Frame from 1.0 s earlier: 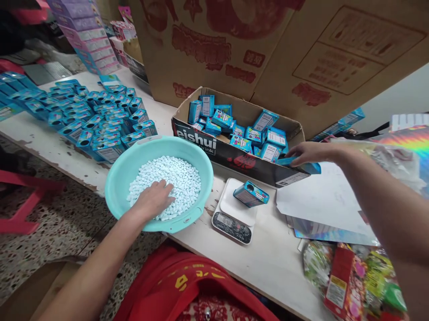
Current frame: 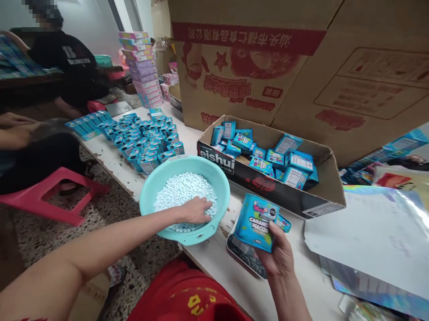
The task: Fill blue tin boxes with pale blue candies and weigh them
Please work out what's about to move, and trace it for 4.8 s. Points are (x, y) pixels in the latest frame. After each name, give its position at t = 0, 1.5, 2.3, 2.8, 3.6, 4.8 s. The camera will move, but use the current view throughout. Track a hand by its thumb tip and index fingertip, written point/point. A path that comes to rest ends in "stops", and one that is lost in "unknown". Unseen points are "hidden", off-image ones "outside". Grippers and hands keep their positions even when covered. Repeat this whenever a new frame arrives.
blue candy tin: (257, 222) (193, 197) (193, 198) (194, 196) (202, 191) (195, 197)
handful of pale blue candies: hidden (178, 181) (182, 191) (180, 194) (178, 197) (182, 187)
left hand: (210, 217)/(209, 213) (181, 162)/(180, 168) (185, 166)/(187, 177) (178, 167)/(181, 178) (186, 203)/(185, 199) (188, 169)/(186, 172)
right hand: (267, 221)/(265, 212) (187, 199)/(193, 191) (187, 202)/(190, 193) (190, 199)/(195, 191) (198, 192)/(204, 186) (189, 200)/(194, 191)

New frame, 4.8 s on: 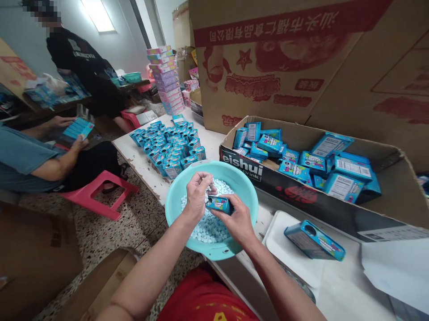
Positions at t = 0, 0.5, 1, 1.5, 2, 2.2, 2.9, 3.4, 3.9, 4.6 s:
blue candy tin: (314, 241) (314, 241) (314, 241) (314, 241) (314, 241) (314, 241) (251, 200) (249, 197) (297, 209) (313, 239)
blue candy tin: (219, 205) (220, 205) (239, 211) (382, 310) outside (376, 314) stops
left hand: (212, 176)/(210, 178) (214, 174)/(210, 180) (206, 183)/(204, 188) (219, 232)/(216, 231) (219, 204)/(215, 206) (228, 216)/(229, 209) (219, 183)/(231, 186) (224, 188)/(227, 192) (216, 184)/(217, 190) (210, 193)/(215, 194)
right hand: (214, 208)/(218, 199) (213, 208)/(218, 199) (236, 216)/(242, 200) (385, 312)/(409, 309) (377, 320)/outside (337, 273)/(400, 276) (253, 204)/(243, 196) (251, 205)/(239, 198) (293, 213)/(308, 205) (352, 276)/(389, 275)

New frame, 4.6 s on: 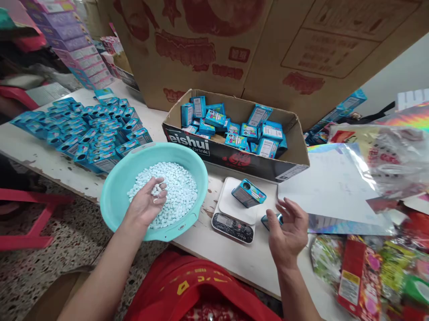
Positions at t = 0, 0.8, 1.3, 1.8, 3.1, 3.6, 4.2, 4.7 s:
blue candy tin: (249, 193) (249, 193) (251, 195) (258, 206) (219, 171) (162, 162) (101, 170) (100, 173)
blue candy tin: (271, 221) (271, 221) (271, 221) (271, 221) (271, 221) (271, 221) (285, 226) (252, 198)
left hand: (157, 180)/(161, 180) (180, 172)/(178, 181) (245, 191)/(246, 184) (246, 208)/(247, 210) (175, 166)/(180, 176) (143, 174)/(149, 172) (104, 178)/(100, 183) (97, 172)/(89, 178)
right hand: (269, 211)/(286, 202) (320, 235)/(322, 231) (308, 239)/(301, 227) (256, 220)/(269, 203) (215, 181)/(221, 169) (224, 193)/(234, 172) (285, 230)/(293, 224) (255, 204)/(259, 194)

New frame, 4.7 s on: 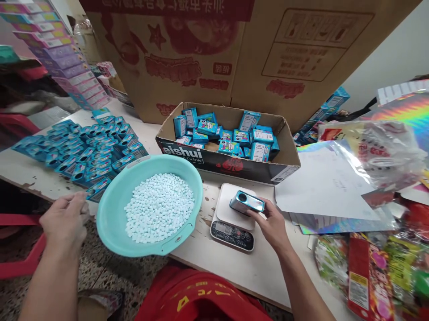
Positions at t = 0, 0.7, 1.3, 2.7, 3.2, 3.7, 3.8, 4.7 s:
blue candy tin: (247, 203) (247, 204) (220, 194) (166, 203) (166, 203) (245, 202) stops
left hand: (92, 191)/(85, 198) (136, 200)/(137, 202) (160, 191)/(160, 204) (126, 170)/(135, 185) (109, 170)/(130, 188) (164, 216)/(166, 204) (167, 216)/(169, 206) (170, 219)/(171, 207)
right hand: (250, 209)/(254, 199) (283, 215)/(272, 207) (220, 203)/(226, 193) (162, 210)/(166, 201) (163, 210)/(167, 201) (246, 207)/(250, 201) (248, 209)/(253, 201) (275, 213)/(272, 209)

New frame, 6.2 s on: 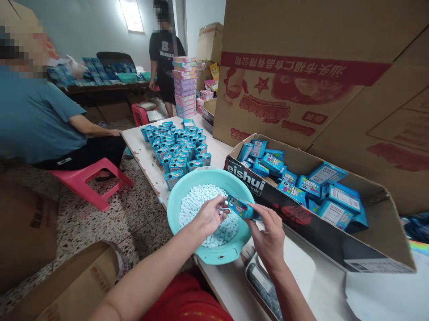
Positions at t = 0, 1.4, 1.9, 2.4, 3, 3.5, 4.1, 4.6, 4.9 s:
blue candy tin: (241, 209) (152, 166) (158, 166) stops
blue candy tin: (326, 175) (326, 175) (326, 175) (313, 173) (331, 170) (241, 211) (241, 211) (236, 208) (218, 212)
handful of pale blue candies: hidden hidden hidden hidden hidden hidden hidden (203, 209) (204, 194)
left hand: (222, 195)/(226, 199) (157, 163)/(154, 166) unknown
right hand: (248, 216)/(250, 206) (232, 220)/(235, 210) (345, 178)/(355, 171) (318, 174)/(324, 168) (336, 172)/(349, 171) (254, 203)/(253, 203) (253, 203)/(252, 203) (234, 204)/(240, 197) (215, 212)/(219, 204)

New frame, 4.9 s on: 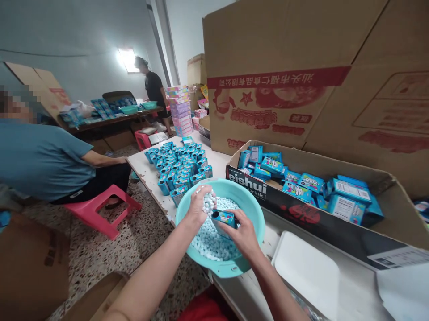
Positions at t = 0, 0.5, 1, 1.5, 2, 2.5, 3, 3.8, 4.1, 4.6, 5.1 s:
blue candy tin: (225, 220) (226, 220) (225, 217) (227, 216) (234, 214) (243, 214) (225, 217) (226, 219) (225, 219) (234, 220) (234, 221)
handful of pale blue candies: (208, 204) (215, 207) (216, 208) (216, 207) (212, 208) (209, 209) (205, 210) (216, 210) (215, 211) hidden hidden
left hand: (213, 188)/(209, 190) (217, 186)/(213, 191) (220, 186)/(217, 192) (221, 188)/(221, 195) (211, 188)/(210, 192) (231, 258)/(230, 250) (214, 199)/(212, 199) (219, 186)/(217, 197) (219, 183)/(215, 194) (216, 183)/(212, 192) (230, 210)/(233, 203)
right hand: (221, 221)/(224, 212) (219, 222)/(221, 212) (221, 221)/(223, 210) (223, 219)/(225, 210) (232, 214)/(236, 205) (242, 211)/(247, 204) (221, 222)/(224, 211) (220, 224)/(222, 212) (221, 223)/(223, 212) (228, 224)/(232, 212) (230, 225)/(233, 213)

